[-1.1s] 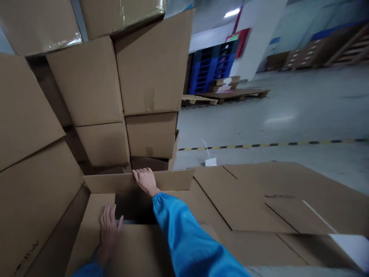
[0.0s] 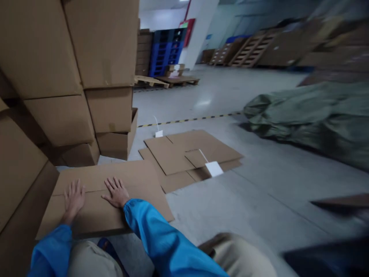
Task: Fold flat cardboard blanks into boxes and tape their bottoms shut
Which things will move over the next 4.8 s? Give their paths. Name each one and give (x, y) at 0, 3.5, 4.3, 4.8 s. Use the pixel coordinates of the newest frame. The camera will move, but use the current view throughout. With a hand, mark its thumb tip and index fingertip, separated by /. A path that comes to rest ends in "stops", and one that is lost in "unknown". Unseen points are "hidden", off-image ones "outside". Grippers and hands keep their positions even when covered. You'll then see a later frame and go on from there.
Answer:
brown cardboard box: (104, 194) (117, 188) (102, 175) (101, 174)
orange and blue tape dispenser: hidden (117, 166) (100, 168) (99, 171)
left hand: (82, 187)/(77, 181) (99, 167)/(97, 168) (96, 166)/(98, 166) unknown
right hand: (100, 195)/(104, 181) (108, 176)/(113, 179) (94, 175)/(101, 176) (94, 178)/(102, 177)

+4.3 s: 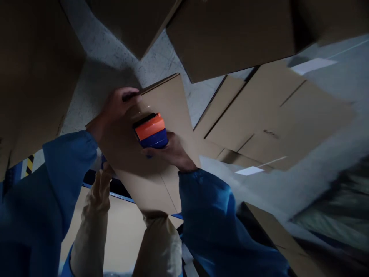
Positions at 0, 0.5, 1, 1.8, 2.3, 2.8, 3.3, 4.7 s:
brown cardboard box: (147, 146) (147, 140) (147, 140) (147, 140) (152, 135) (157, 130) (164, 133) (190, 150)
orange and blue tape dispenser: (151, 131) (145, 131) (145, 126) (148, 143) (149, 142) (148, 138) (166, 177) (199, 235)
right hand: (136, 151)/(144, 145) (133, 150)/(145, 146) (134, 146)/(144, 147) (136, 153)/(143, 157) (136, 150)/(144, 156) (138, 146)/(144, 152) (159, 186)/(163, 191) (199, 245)/(196, 236)

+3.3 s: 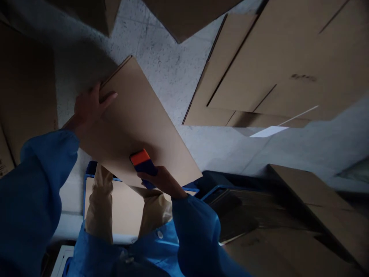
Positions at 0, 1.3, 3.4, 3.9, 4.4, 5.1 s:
brown cardboard box: (128, 129) (168, 134) (138, 128) (128, 131) stops
orange and blue tape dispenser: (144, 166) (193, 206) (194, 202) (131, 185) (146, 198) (161, 192)
left hand: (117, 94)/(99, 85) (163, 133)/(169, 106) (173, 172)/(171, 157) (127, 178)/(127, 179) (63, 88)/(63, 91) (79, 75)/(76, 78)
right hand: (136, 176)/(143, 178) (191, 215)/(191, 207) (184, 209)/(184, 209) (122, 202)/(131, 195) (140, 209)/(149, 216) (154, 203)/(164, 209)

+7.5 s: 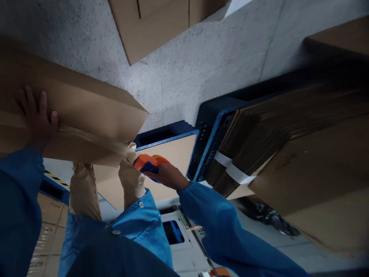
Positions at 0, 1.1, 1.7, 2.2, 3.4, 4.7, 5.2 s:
brown cardboard box: (63, 112) (65, 110) (48, 101) (46, 79) (46, 79) (55, 85) (56, 85)
orange and blue tape dispenser: (149, 165) (142, 142) (159, 139) (138, 177) (120, 183) hidden (150, 165)
left hand: (58, 114)/(42, 91) (109, 123)/(102, 107) (122, 95)/(107, 76) (158, 171)/(143, 170) (194, 50)/(179, 33) (168, 72)/(148, 57) (161, 96)/(160, 79)
right hand: (149, 172)/(151, 164) (132, 145)/(139, 146) (154, 143)/(154, 147) (132, 186)/(133, 188) (118, 184)/(119, 185) unknown

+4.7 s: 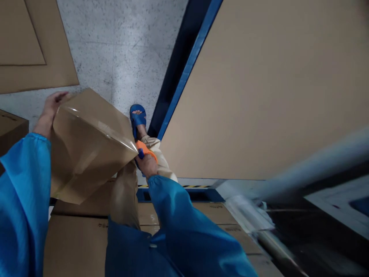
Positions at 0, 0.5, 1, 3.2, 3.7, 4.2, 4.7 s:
brown cardboard box: (89, 146) (87, 147) (86, 147) hidden hidden hidden (75, 143)
orange and blue tape dispenser: hidden (195, 131) (194, 120) stops
left hand: (71, 92)/(68, 95) (78, 119)/(73, 105) (74, 116)/(68, 102) unknown

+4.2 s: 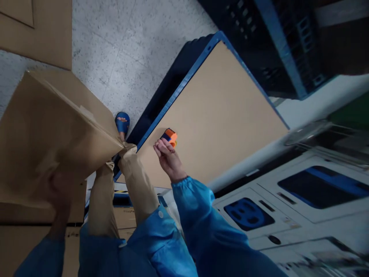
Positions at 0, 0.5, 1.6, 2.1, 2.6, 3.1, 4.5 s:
orange and blue tape dispenser: (169, 139) (169, 139) (169, 139) (173, 144) (179, 152) (192, 169) (57, 259)
right hand: (160, 144)/(164, 141) (160, 163)/(174, 144) (167, 162)/(174, 148) unknown

